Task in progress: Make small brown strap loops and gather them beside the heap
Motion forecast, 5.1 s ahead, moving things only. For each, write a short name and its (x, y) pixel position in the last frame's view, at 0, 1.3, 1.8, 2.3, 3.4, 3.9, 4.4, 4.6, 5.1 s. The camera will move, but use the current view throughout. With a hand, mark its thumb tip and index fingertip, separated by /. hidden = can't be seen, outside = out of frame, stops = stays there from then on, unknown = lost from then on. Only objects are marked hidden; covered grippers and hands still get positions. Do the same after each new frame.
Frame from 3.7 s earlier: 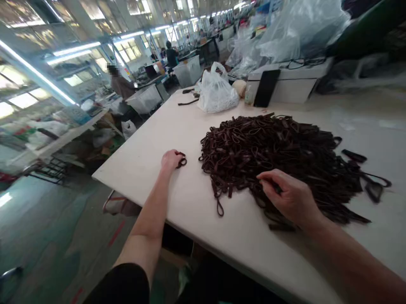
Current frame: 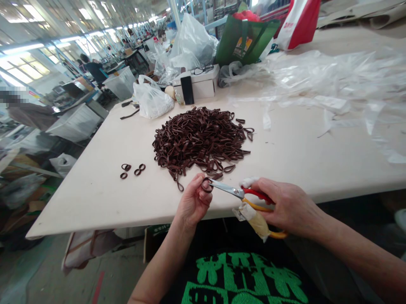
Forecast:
red and yellow handled scissors: (251, 205) hidden (278, 146) (278, 146) (278, 146) (278, 146) (292, 181) (258, 186) (248, 186)
small brown strap loop: (207, 185) (142, 167) (120, 177) (123, 175) stops
small brown strap loop: (142, 166) (142, 166) (142, 166) (142, 166) (141, 164) (146, 161) (188, 166) (197, 170) (205, 171)
left hand: (204, 177)/(202, 179) (138, 169)/(136, 168) (122, 175)/(123, 175) (184, 187)/(182, 188) (143, 165)/(142, 164) (151, 162)/(144, 160) (189, 169)/(188, 171) (198, 171)/(196, 172) (206, 176)/(204, 178)

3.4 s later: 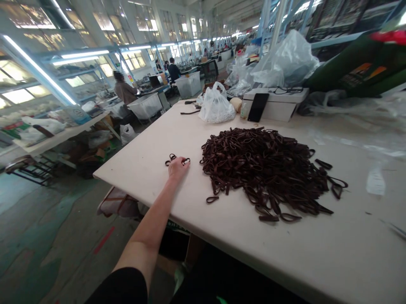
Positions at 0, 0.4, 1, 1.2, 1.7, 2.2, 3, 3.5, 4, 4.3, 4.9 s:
red and yellow handled scissors: (398, 231) (398, 231) outside (342, 272) (326, 264) (326, 263) (331, 266) outside outside stops
small brown strap loop: (187, 160) (201, 164) (251, 194) (261, 204) (269, 210) (269, 212) (266, 214) (217, 184) (174, 162) (176, 166) (176, 166)
small brown strap loop: (268, 219) (268, 219) (268, 219) (268, 219) (268, 219) (268, 219) (268, 219) (268, 219) (268, 219) (266, 218) (269, 175)
left hand: (188, 163)/(187, 161) (206, 167)/(198, 162) (254, 199)/(249, 200) (265, 207)/(260, 206) (273, 218)/(266, 218) (277, 224)/(273, 223) (275, 221)/(271, 223) (220, 185)/(218, 185) (181, 163)/(178, 159) (216, 158)/(215, 156) (251, 175)/(250, 174)

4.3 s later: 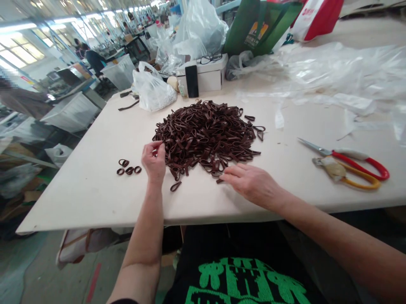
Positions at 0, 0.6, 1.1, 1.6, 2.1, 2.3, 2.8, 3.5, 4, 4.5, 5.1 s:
small brown strap loop: (220, 180) (211, 143) (202, 152) (201, 152) (206, 155) (207, 156) (207, 159) (155, 158) (141, 163) stops
small brown strap loop: (176, 186) (176, 186) (176, 186) (176, 186) (176, 186) (176, 186) (176, 186) (176, 186) (176, 185) (197, 162) (203, 160)
left hand: (161, 146)/(161, 144) (196, 150)/(197, 149) (203, 154)/(202, 156) (198, 152)/(199, 154) (207, 156)/(205, 159) (207, 156)/(206, 159) (202, 161)/(201, 159) (157, 159)/(157, 157) (173, 189)/(172, 190) (201, 164)/(195, 167) (200, 163)/(198, 162)
right hand: (232, 178)/(224, 178) (208, 142)/(206, 136) (205, 150)/(204, 149) (210, 150)/(206, 153) (211, 159)/(213, 156) (213, 159)/(214, 157) (212, 157)/(211, 157) (209, 153)/(206, 152) (206, 158)/(203, 159) (202, 163)/(196, 162) (204, 161)/(205, 160)

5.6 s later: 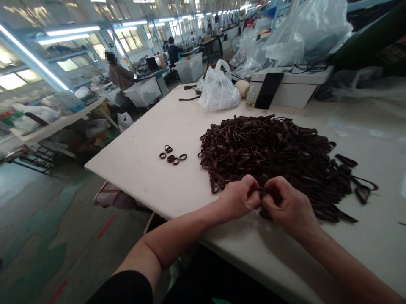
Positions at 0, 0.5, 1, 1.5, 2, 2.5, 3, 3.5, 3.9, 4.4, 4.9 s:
small brown strap loop: (261, 190) (251, 183) (193, 157) (197, 153) stops
small brown strap loop: hidden hidden (215, 189) (227, 188) (259, 192) (256, 189) (252, 193) (254, 190) (226, 176) (181, 164) (182, 163)
left hand: (256, 195)/(256, 191) (241, 182)/(241, 178) (192, 164)/(189, 167) (230, 193)/(223, 198) (262, 201)/(254, 198) (256, 191)/(248, 189) (251, 194)/(246, 190) (244, 190)/(248, 186) (228, 174)/(224, 175) (187, 168)/(183, 167) (215, 184)/(212, 185)
right hand: (266, 195)/(265, 192) (260, 192)/(260, 186) (262, 189)/(257, 185) (262, 190)/(255, 180) (262, 191)/(257, 189) (262, 197)/(262, 196) (257, 199)/(261, 201) (263, 193)/(258, 190) (265, 189)/(262, 181) (265, 188)/(259, 186) (265, 189)/(258, 188)

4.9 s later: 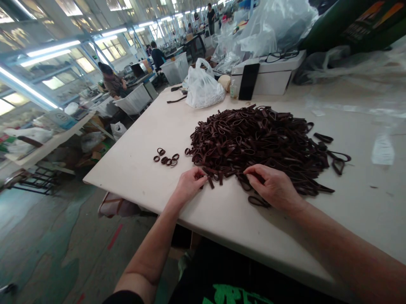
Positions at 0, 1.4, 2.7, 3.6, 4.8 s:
small brown strap loop: (205, 175) (254, 175) (253, 176) (188, 161) (188, 161)
small brown strap loop: (211, 182) (211, 182) (211, 182) (211, 182) (244, 169)
left hand: (207, 178)/(204, 179) (255, 179)/(244, 179) (245, 180)/(247, 177) (200, 173)/(196, 172) (252, 172)/(249, 164)
right hand: (250, 176)/(245, 176) (257, 174)/(254, 175) (260, 176)/(257, 174) (253, 174)/(248, 172) (247, 180)/(242, 168)

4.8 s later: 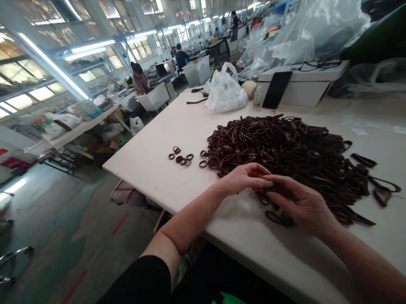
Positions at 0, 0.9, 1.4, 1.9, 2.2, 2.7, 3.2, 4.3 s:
small brown strap loop: (265, 181) (273, 187) (272, 182) (273, 187) (275, 186) (278, 183) (189, 163) hidden
left hand: (276, 185)/(271, 176) (273, 189)/(269, 187) (272, 185)/(268, 183) (267, 186)/(266, 184) (267, 185)/(269, 185) (272, 190)/(273, 185) (193, 168)/(191, 166) (205, 159)/(210, 153)
right hand: (268, 193)/(263, 179) (277, 187)/(274, 188) (280, 190)/(280, 193) (286, 189)/(279, 186) (288, 188)/(282, 185) (288, 186)/(288, 184) (278, 185)/(274, 183) (280, 186)/(274, 184)

